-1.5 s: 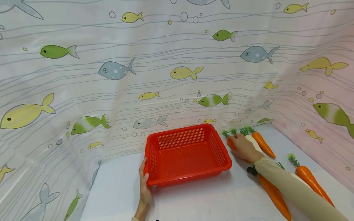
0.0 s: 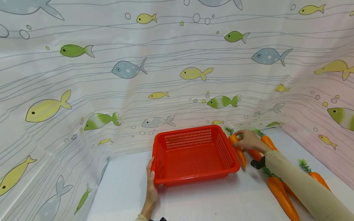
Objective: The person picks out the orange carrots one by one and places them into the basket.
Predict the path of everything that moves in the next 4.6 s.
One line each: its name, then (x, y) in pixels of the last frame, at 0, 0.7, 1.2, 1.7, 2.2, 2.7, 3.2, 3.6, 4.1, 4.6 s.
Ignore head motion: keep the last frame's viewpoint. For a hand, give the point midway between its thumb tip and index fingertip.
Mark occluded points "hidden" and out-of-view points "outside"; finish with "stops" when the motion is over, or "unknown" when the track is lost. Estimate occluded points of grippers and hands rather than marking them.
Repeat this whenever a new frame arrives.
small orange carrot: (238, 150) (232, 136) (229, 128) (214, 134) (202, 140) (194, 144) (189, 147) (185, 149) (183, 154) (180, 156)
left hand: (149, 164) (149, 164) (150, 164) (150, 164) (154, 164) (157, 165) (159, 163) (161, 163) stops
right hand: (231, 141) (229, 127) (227, 118) (212, 125) (201, 131) (194, 135) (188, 138) (183, 141) (180, 145) (177, 148)

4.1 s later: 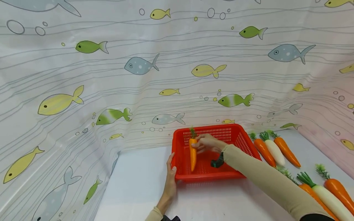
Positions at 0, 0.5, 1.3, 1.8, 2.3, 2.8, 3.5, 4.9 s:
small orange carrot: (193, 153) (190, 155) (188, 157) (187, 159) stops
right hand: (190, 144) (186, 146) (184, 150) (184, 151) (184, 153) (184, 154) (184, 154) (214, 130)

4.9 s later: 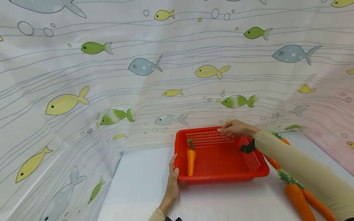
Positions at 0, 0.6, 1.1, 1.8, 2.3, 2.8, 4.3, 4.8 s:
small orange carrot: (273, 161) (273, 161) (273, 161) (268, 154) (268, 155) (267, 156) (263, 153) (261, 152)
right hand: (217, 131) (251, 128) (255, 139) (260, 146) (259, 147) (257, 146) (255, 148) (256, 141)

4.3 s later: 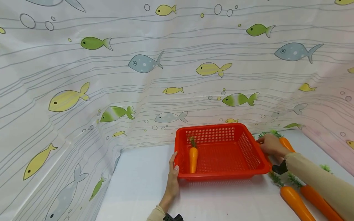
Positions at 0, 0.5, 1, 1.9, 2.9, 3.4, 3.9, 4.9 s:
small orange carrot: (264, 152) (263, 150) (263, 141) (241, 142) (220, 152) (214, 154) (210, 155) (205, 157)
right hand: (255, 146) (256, 139) (256, 127) (236, 129) (215, 140) (210, 144) (207, 146) (201, 149)

